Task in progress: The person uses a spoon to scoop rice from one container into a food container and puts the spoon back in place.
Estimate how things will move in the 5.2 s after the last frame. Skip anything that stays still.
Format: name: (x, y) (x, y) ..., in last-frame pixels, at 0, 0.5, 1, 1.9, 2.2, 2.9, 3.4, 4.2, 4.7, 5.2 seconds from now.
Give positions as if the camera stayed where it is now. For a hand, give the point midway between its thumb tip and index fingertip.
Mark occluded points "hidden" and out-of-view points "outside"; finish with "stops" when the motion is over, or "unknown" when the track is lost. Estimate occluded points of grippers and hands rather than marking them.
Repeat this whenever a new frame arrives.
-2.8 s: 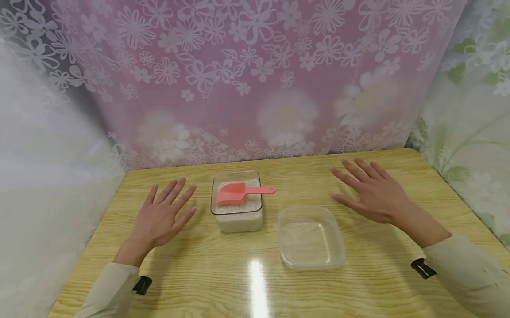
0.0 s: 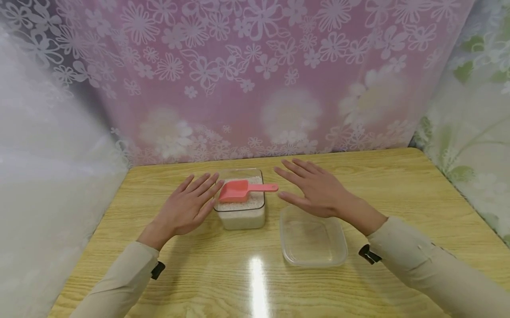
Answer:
pink plastic scoop: (241, 189) (241, 189) (241, 189) (242, 190) (245, 189) (253, 176) (258, 170) (255, 180) stops
right hand: (283, 181) (278, 175) (285, 178) (275, 186) (278, 183) (282, 161) (282, 150) (275, 167) (278, 166) (281, 168)

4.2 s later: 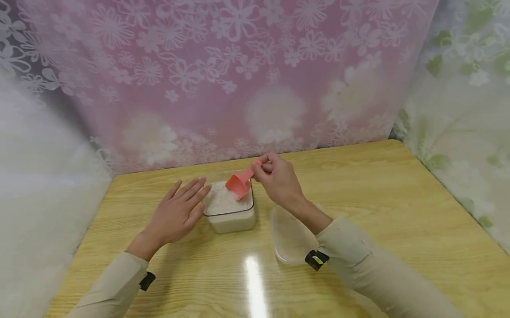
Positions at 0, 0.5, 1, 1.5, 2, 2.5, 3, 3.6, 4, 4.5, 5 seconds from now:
pink plastic scoop: (241, 181) (243, 183) (243, 185) (241, 185) (244, 185) (243, 181) (247, 178) (259, 176) (279, 179) (303, 197) (306, 218)
right hand: (260, 167) (264, 166) (267, 168) (266, 168) (270, 169) (273, 167) (279, 166) (290, 163) (309, 166) (332, 183) (334, 199)

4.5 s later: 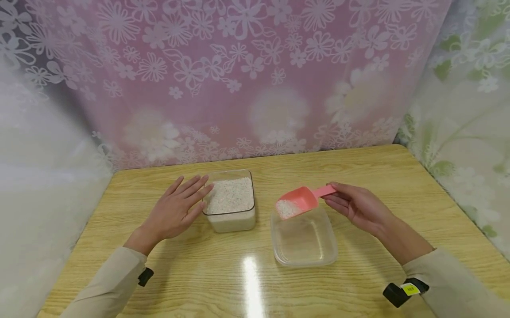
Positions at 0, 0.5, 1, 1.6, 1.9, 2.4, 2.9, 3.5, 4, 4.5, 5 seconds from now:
pink plastic scoop: (306, 199) (309, 220) (307, 229) (305, 232) (305, 232) (302, 226) (304, 231) (311, 234) (316, 232) (319, 213) (310, 184)
right hand: (336, 185) (337, 202) (334, 208) (330, 209) (329, 209) (327, 204) (327, 206) (329, 204) (330, 200) (341, 185) (339, 163)

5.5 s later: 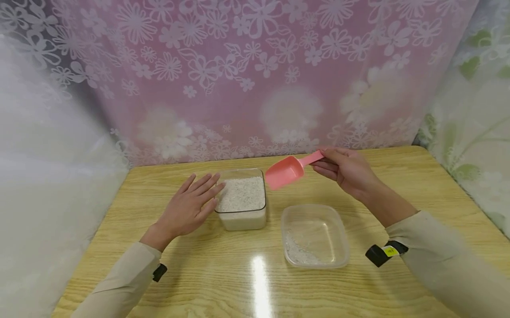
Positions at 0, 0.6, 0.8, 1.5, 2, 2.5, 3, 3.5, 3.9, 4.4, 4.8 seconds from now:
pink plastic scoop: (292, 168) (263, 171) (261, 173) (251, 181) (250, 185) (249, 187) (250, 188) (256, 181) (258, 178) (263, 178) (266, 177)
right hand: (323, 150) (293, 151) (289, 152) (272, 163) (273, 167) (272, 169) (276, 171) (287, 168) (291, 166) (295, 167) (298, 167)

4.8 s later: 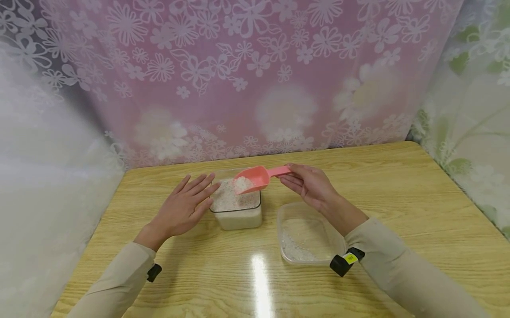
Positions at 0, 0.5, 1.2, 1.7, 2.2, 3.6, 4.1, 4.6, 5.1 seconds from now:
pink plastic scoop: (261, 176) (267, 176) (294, 182) (317, 200) (318, 210) (315, 209) (319, 211) (326, 213) (327, 217)
right hand: (291, 165) (298, 165) (326, 171) (349, 190) (352, 198) (347, 197) (351, 196) (357, 197) (356, 201)

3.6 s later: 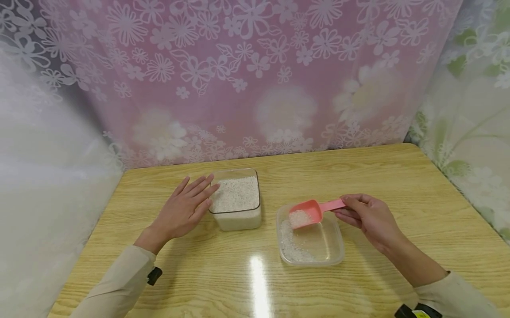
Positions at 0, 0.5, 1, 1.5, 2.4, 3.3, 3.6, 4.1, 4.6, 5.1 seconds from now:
pink plastic scoop: (314, 210) (318, 212) (325, 214) (327, 218) (328, 202) (304, 153) (280, 159) (259, 177) (247, 193) (246, 195)
right hand: (346, 198) (350, 197) (356, 199) (355, 202) (355, 187) (336, 133) (310, 140) (283, 155) (267, 171) (272, 177)

